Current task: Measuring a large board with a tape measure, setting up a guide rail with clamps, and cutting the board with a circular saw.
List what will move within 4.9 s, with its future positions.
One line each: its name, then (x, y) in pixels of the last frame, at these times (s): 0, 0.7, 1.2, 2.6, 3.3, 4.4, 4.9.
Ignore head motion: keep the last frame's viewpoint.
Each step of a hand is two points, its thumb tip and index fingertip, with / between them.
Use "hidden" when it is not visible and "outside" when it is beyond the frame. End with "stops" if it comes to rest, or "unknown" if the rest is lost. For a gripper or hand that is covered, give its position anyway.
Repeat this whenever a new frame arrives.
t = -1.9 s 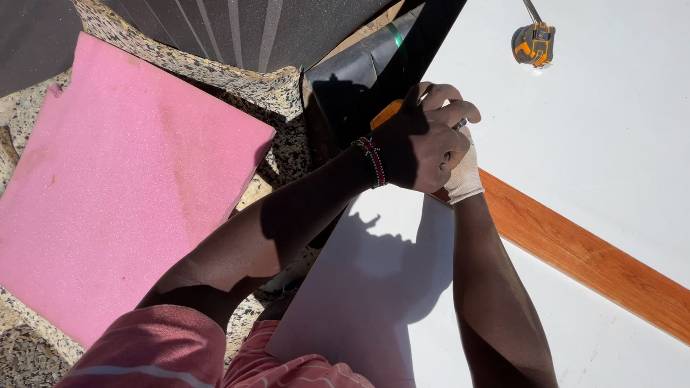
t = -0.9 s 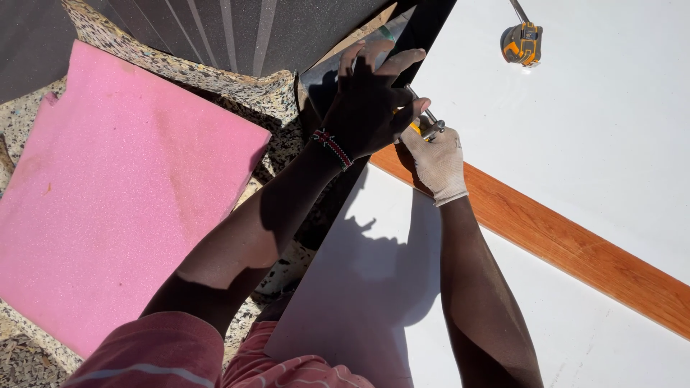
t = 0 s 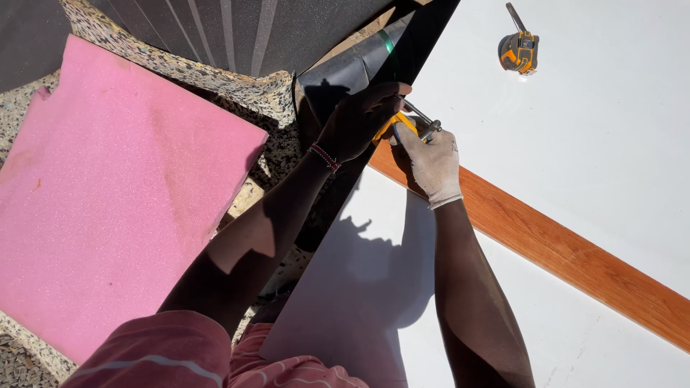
yellow C-clamp: (403, 121) (379, 129) (384, 118) hidden hidden hidden hidden
left hand: (406, 108)/(415, 89) (477, 143)/(453, 148) (428, 185)/(410, 184) (430, 248)/(433, 254) outside outside outside
right hand: (392, 125)/(393, 142) (388, 144)/(398, 145) (404, 153)/(419, 139) outside outside outside unknown

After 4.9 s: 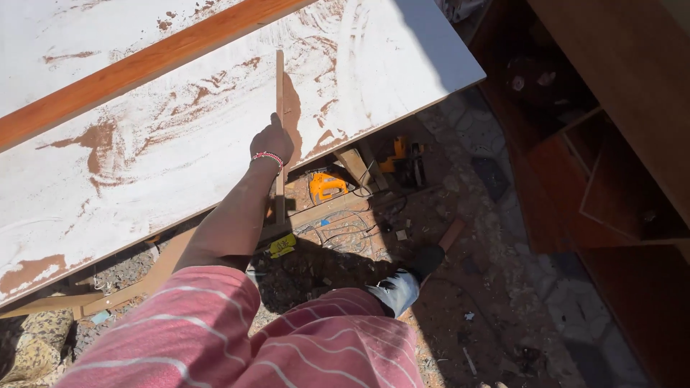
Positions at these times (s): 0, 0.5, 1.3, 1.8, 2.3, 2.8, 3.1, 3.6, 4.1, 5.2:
thin wooden stick: (280, 135) (407, 59) (438, 34) (446, 19) outside (385, 44) (385, 44) (385, 44) (385, 44) hidden
left hand: (284, 134)/(273, 120) (411, 56)/(397, 43) (452, 42)/(428, 27) (465, 26)/(454, 28) outside outside outside outside (514, 133)/(538, 125) (506, 118)/(498, 111)

